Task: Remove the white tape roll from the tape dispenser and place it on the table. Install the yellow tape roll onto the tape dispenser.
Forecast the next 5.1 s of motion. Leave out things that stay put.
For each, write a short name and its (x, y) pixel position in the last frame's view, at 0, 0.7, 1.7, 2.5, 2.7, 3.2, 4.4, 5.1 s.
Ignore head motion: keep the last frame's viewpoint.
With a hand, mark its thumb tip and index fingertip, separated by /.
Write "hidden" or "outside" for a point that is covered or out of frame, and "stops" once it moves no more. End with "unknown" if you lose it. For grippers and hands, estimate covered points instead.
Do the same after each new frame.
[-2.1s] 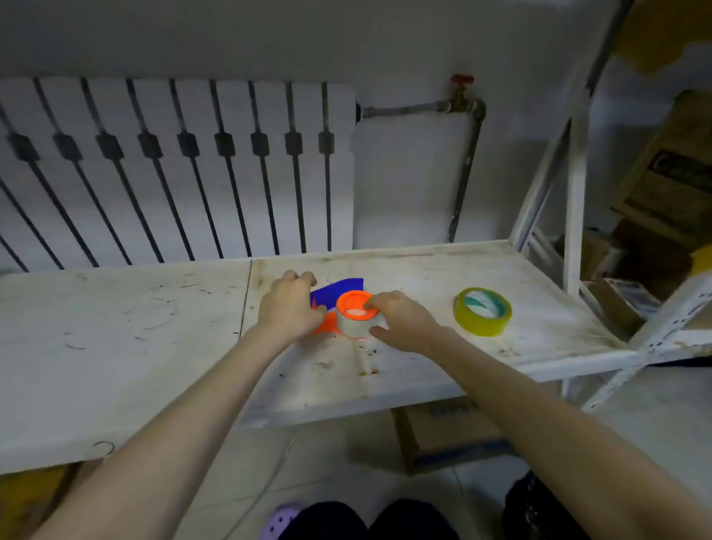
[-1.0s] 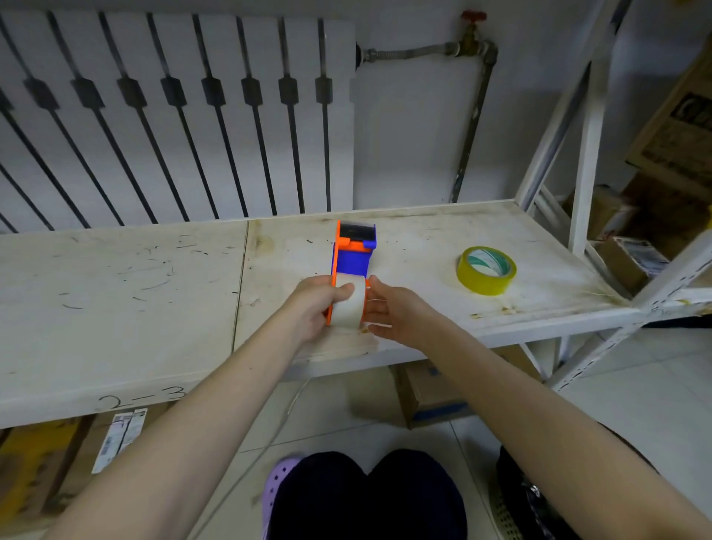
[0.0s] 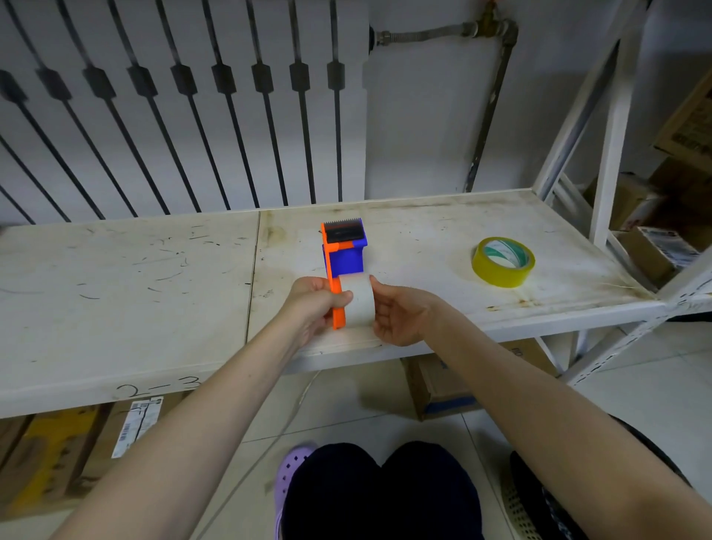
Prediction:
orange and blue tape dispenser: (343, 265) (337, 272) (351, 249) (363, 237) (384, 237) (397, 252) (364, 270) (364, 270)
white tape roll: (357, 299) (364, 296) (460, 255) (569, 237) (566, 252) (557, 260) stops
yellow tape roll: (503, 262) (503, 262) (503, 262) (503, 262) (503, 262) (500, 265) (374, 284) (374, 280)
left hand: (351, 298)/(346, 294) (338, 280)/(338, 280) (353, 274)/(344, 272) (383, 236)/(373, 226) (383, 244)/(376, 215) (379, 272)/(372, 262) (358, 262)/(366, 257) (352, 267)/(361, 244)
right hand: (364, 278)/(354, 298) (373, 300)/(372, 297) (469, 265)/(462, 266) (552, 254)/(559, 242) (550, 264)/(560, 257) (507, 280)/(495, 271) (389, 257)/(374, 270) (391, 271)/(388, 275)

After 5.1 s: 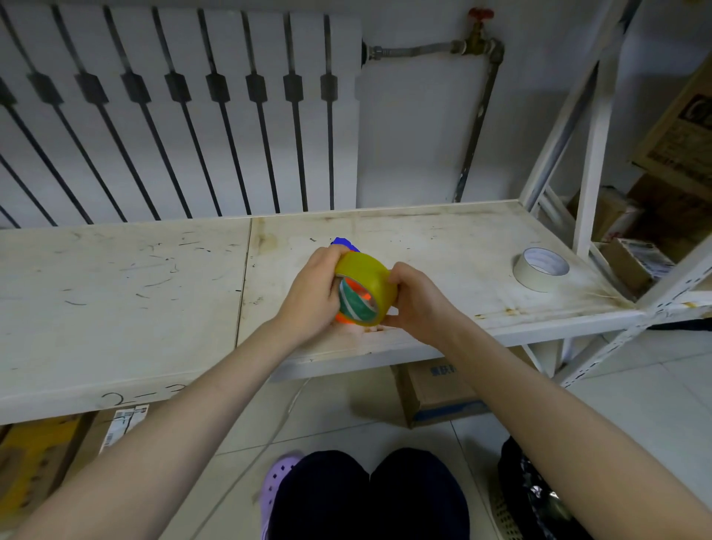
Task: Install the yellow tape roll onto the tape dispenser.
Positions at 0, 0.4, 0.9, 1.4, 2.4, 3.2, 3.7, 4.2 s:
yellow tape roll: (364, 288) (364, 294) (359, 294) (354, 281) (384, 267) (370, 289) (359, 295) (353, 298)
left hand: (342, 275)/(352, 252) (345, 278)/(352, 258) (341, 276)/(355, 258) (334, 261)/(345, 257) (350, 271)/(323, 252) (345, 285)/(311, 269) (341, 278)/(351, 277) (361, 291)/(358, 283)
right hand: (381, 279)/(378, 283) (381, 286)/(380, 287) (367, 267)/(357, 277) (377, 284)/(360, 286) (393, 265)/(386, 266) (372, 279)/(365, 291) (368, 284)/(359, 298) (374, 294)/(368, 290)

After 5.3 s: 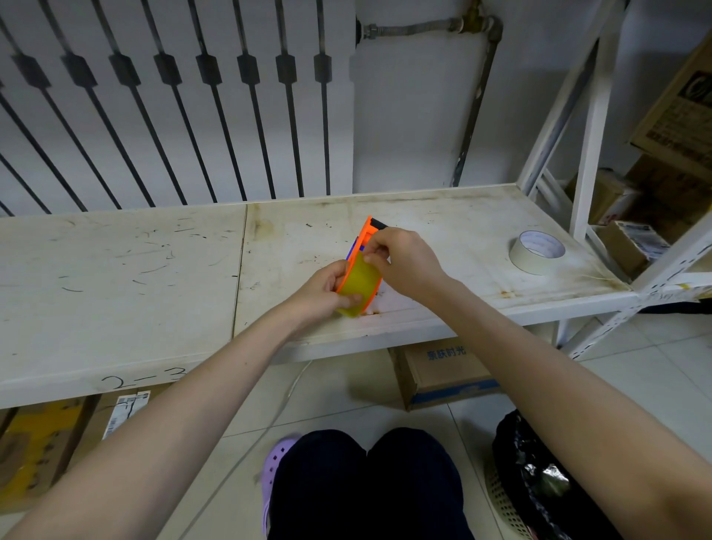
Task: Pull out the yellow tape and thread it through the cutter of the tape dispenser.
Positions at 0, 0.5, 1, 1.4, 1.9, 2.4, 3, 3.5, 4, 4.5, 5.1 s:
orange and blue tape dispenser: (362, 265) (361, 261) (360, 264) (364, 264) (368, 263) (357, 266) (368, 297) (364, 296) (359, 299) stops
yellow tape roll: (358, 285) (348, 287) (349, 290) (355, 288) (356, 284) (353, 285) (361, 296) (354, 293) (343, 299) stops
left hand: (361, 302)/(365, 279) (373, 289)/(355, 273) (366, 299)/(357, 278) (379, 291)/(363, 275) (368, 296)/(354, 286) (368, 286)/(357, 282) (366, 282)/(356, 288) (364, 267)/(348, 283) (357, 264)/(335, 283) (361, 283)/(355, 257) (371, 286)/(358, 266)
right hand: (369, 254)/(366, 256) (360, 262)/(354, 254) (364, 267)/(365, 255) (363, 268)/(362, 247) (376, 260)/(375, 259) (365, 259)/(366, 260) (391, 252)/(386, 258) (387, 227)/(382, 233) (405, 235)/(403, 239) (394, 250)/(400, 251) (382, 251)/(385, 251)

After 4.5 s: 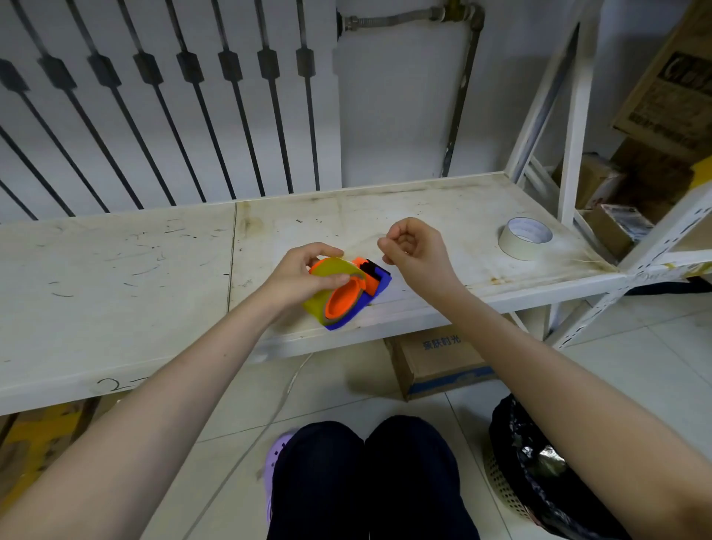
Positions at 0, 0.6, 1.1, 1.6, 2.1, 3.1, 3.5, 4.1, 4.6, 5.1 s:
orange and blue tape dispenser: (350, 293) (351, 293) (349, 292) (346, 291) (346, 294) (348, 293) (355, 288) (356, 289) (357, 289) (334, 301)
yellow tape roll: (335, 293) (336, 295) (336, 295) (332, 293) (332, 297) (342, 298) (351, 298) (353, 293) (357, 294) (317, 304)
left hand: (351, 275)/(344, 250) (361, 278)/(348, 259) (359, 285)/(343, 255) (347, 238)/(337, 254) (351, 268)/(347, 269) (356, 264)/(356, 252) (379, 266)/(361, 275) (381, 276)/(358, 275) (383, 281)/(361, 277) (336, 304)/(341, 286)
right hand: (382, 241)/(388, 242) (369, 242)/(372, 242) (387, 216)/(391, 219) (382, 246)/(385, 247) (373, 250)/(377, 252) (377, 237)/(381, 246) (383, 220)/(385, 223) (407, 187)/(407, 192) (421, 182)/(419, 185) (378, 232)/(383, 235)

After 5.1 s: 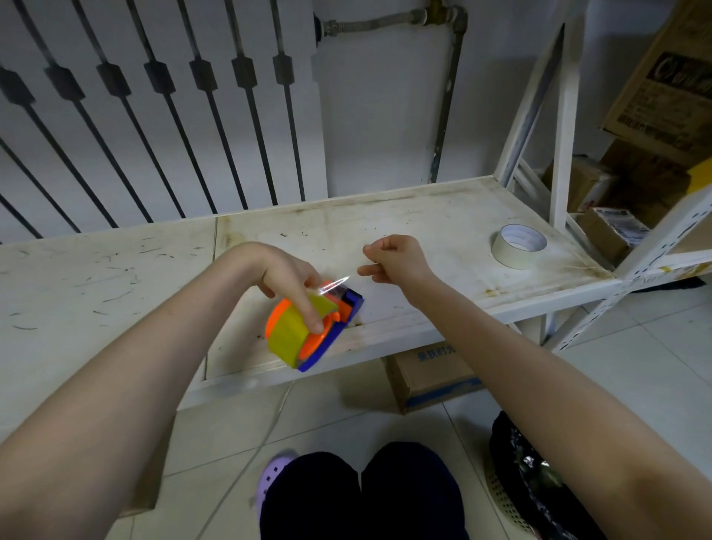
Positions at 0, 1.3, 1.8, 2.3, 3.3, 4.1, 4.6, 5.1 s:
orange and blue tape dispenser: (320, 326) (319, 322) (321, 321) (323, 321) (331, 317) (328, 320) (326, 321) (325, 326)
left hand: (322, 331)/(328, 309) (350, 308)/(340, 306) (348, 314)/(335, 299) (354, 323)/(348, 298) (347, 285)/(329, 295) (346, 294)/(330, 293) (354, 303)/(325, 295) (365, 311)/(349, 292)
right hand: (366, 249)/(371, 251) (362, 286)/(367, 281) (350, 275)/(355, 286) (356, 277)/(361, 283) (378, 282)/(384, 283) (389, 278)/(389, 280) (385, 273)/(387, 282) (383, 279)/(389, 285)

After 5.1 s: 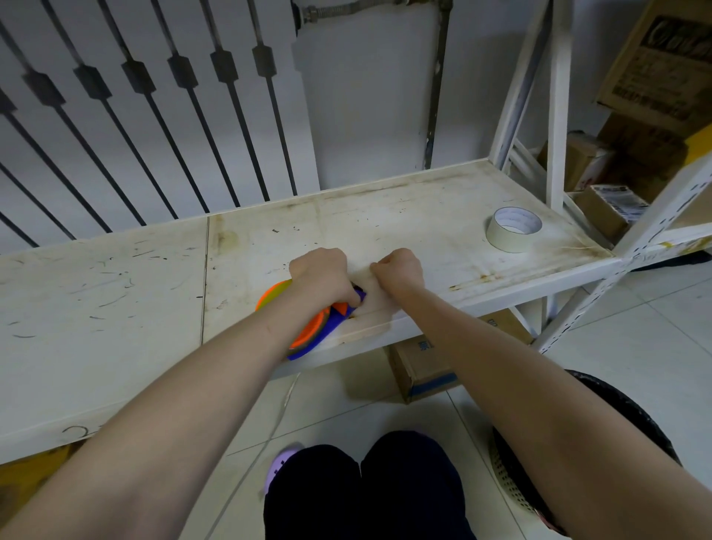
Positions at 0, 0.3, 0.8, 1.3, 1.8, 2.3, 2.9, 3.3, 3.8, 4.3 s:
orange and blue tape dispenser: (317, 320) (315, 310) (311, 301) (306, 294) (303, 288) (298, 275) (342, 256) (346, 263) (345, 269) (400, 232)
yellow tape roll: (295, 323) (291, 322) (284, 326) (282, 323) (285, 307) (283, 288) (349, 275) (352, 284) (354, 286) (400, 251)
left hand: (356, 302)/(339, 285) (354, 287)/(327, 277) (346, 275)/(320, 260) (335, 265)/(310, 247) (335, 247)/(304, 253) (287, 285)/(271, 287) (325, 278)/(314, 264) (335, 297)/(339, 277) (343, 307)/(343, 286) (341, 291)/(346, 277)
right hand: (376, 270)/(381, 275) (372, 264)/(379, 270) (348, 279)/(348, 282) (330, 294)/(336, 299) (323, 299)/(320, 297) (297, 288)/(316, 293) (354, 257)/(364, 246) (362, 262)/(370, 248) (365, 260)/(364, 246) (428, 238)/(432, 235)

